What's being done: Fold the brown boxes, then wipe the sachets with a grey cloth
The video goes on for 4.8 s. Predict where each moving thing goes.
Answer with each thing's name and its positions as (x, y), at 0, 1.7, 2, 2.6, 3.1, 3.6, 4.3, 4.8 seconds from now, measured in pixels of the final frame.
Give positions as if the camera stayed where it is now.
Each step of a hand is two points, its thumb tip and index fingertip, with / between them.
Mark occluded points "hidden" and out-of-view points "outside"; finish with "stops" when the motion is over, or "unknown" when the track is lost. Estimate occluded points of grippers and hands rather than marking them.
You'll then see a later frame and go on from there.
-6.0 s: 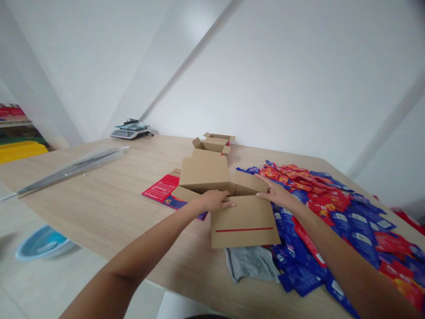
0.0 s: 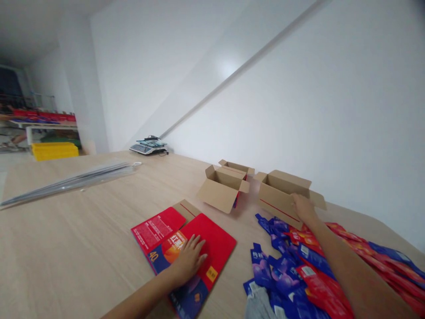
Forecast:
brown cardboard box with red and blue print: (284, 195) (273, 188) stops
brown cardboard box with red and blue print: (184, 250) (184, 250) (184, 250) (202, 266) (216, 294) (234, 304) (208, 271) (209, 279)
left hand: (205, 257)/(206, 244) (207, 265)/(208, 246) (209, 263)/(207, 247) (188, 243)/(188, 221) (195, 256)/(196, 249) outside/(206, 316) (164, 269)/(170, 277) unknown
right hand: (295, 203)/(292, 197) (230, 200)/(229, 199) (227, 223)/(228, 222) (234, 225)/(236, 227) outside/(262, 311) (274, 293)/(274, 256) (253, 262)/(253, 266) (256, 268)/(253, 264)

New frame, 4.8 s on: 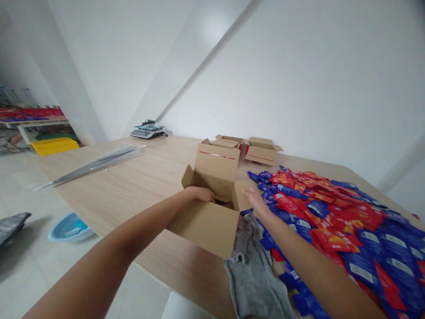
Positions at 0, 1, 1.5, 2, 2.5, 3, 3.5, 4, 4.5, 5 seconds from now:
right hand: (241, 190)/(239, 190) (242, 195)/(247, 190) (231, 200)/(228, 200) (233, 198)/(231, 196) (235, 194)/(236, 184) (235, 188)/(235, 182) (233, 181)/(232, 177) stops

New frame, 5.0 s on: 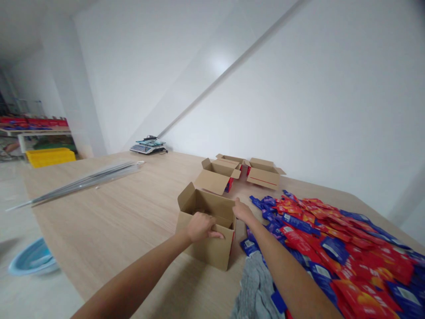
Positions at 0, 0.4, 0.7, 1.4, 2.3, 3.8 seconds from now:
brown cardboard box with red and blue print: (208, 225) (208, 226) (208, 226) (196, 215) (199, 192) (194, 172)
left hand: (223, 240)/(210, 229) (223, 240)/(211, 229) (223, 240)/(210, 229) (207, 229)/(199, 217) (200, 202)/(195, 195) (191, 171)/(195, 172)
right hand: (236, 208)/(236, 200) (236, 208)/(235, 202) (236, 208)/(235, 202) (222, 200)/(222, 198) (233, 209)/(230, 208) (229, 216)/(227, 212)

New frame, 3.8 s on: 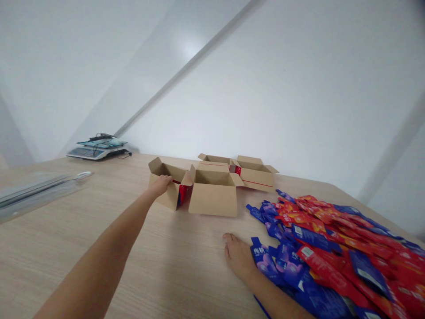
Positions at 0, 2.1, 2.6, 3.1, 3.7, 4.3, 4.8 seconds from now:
brown cardboard box with red and blue print: (171, 183) outside outside outside outside outside outside
right hand: (230, 246)/(224, 239) (213, 271)/(208, 262) (223, 273)/(215, 263) (223, 265)/(215, 250) outside outside outside

